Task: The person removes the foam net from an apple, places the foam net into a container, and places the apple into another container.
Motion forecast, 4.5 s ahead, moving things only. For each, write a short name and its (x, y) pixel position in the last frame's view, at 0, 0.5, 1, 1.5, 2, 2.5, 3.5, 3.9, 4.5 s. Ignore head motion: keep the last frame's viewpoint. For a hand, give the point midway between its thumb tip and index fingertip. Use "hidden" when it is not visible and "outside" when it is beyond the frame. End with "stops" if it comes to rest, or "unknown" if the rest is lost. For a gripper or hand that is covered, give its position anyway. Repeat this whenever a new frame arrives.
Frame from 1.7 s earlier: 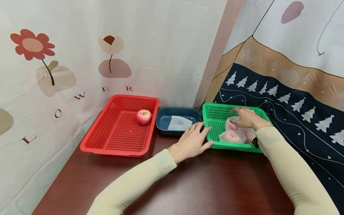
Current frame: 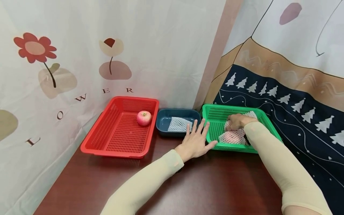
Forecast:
red-yellow apple: (231, 127) (229, 126) (229, 126) (229, 126) (228, 124) (226, 121) (220, 116) (218, 116) (216, 117)
white foam net: (228, 126) (227, 126) (227, 126) (227, 126) (226, 124) (224, 122) (218, 117) (217, 116) (215, 117)
right hand: (223, 125) (222, 126) (222, 126) (222, 126) (221, 123) (219, 120) (210, 114) (212, 113) (210, 117)

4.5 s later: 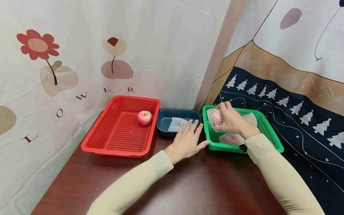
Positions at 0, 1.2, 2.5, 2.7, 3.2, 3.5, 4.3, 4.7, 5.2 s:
red-yellow apple: (217, 118) (206, 129) (186, 148) (186, 151) (187, 153) (186, 152) stops
white foam net: (216, 118) (204, 129) (185, 149) (185, 151) (186, 153) (185, 152) stops
left hand: (201, 133) (183, 139) (174, 148) (174, 149) (174, 148) (172, 147) (171, 146) stops
right hand: (211, 117) (199, 129) (180, 150) (180, 152) (180, 155) (178, 153) (179, 152) stops

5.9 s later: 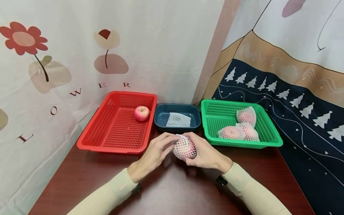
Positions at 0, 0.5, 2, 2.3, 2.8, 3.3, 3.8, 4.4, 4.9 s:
red-yellow apple: (185, 148) (182, 148) (171, 146) (170, 147) (172, 146) stops
white foam net: (184, 148) (184, 147) (181, 143) (180, 144) (181, 144) (180, 144) stops
left hand: (174, 143) (176, 146) (173, 144) (172, 145) (174, 145) (172, 145) (170, 145) stops
right hand: (177, 148) (174, 146) (180, 143) stops

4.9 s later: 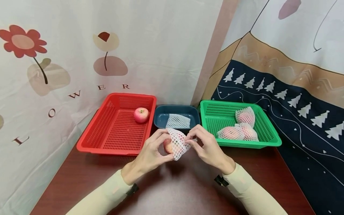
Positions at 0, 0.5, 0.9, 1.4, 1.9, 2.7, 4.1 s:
left hand: (169, 149) (169, 147) (169, 148) (169, 147) (168, 145) (168, 145) (169, 141)

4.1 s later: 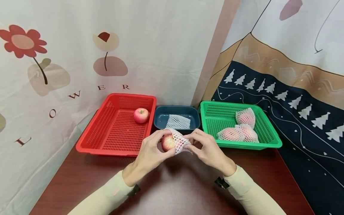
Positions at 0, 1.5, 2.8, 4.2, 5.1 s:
red-yellow apple: (169, 143) (162, 138) (165, 137) (162, 133) (155, 127)
white foam net: (180, 142) (189, 129) (182, 109) (175, 121) (183, 122)
left hand: (169, 141) (163, 137) (166, 136) (164, 133) (156, 126)
right hand: (178, 145) (190, 121) (179, 104) (171, 123) (172, 122)

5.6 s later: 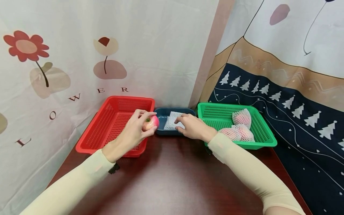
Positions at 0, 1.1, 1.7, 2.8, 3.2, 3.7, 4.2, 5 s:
red-yellow apple: (150, 123) (140, 117) (131, 115) (124, 113) (123, 115) (122, 118) stops
left hand: (151, 123) (138, 116) (131, 112) (122, 110) (121, 112) stops
right hand: (170, 127) (172, 137) (178, 138) (191, 132) (193, 131) (198, 128) (203, 125) (209, 122)

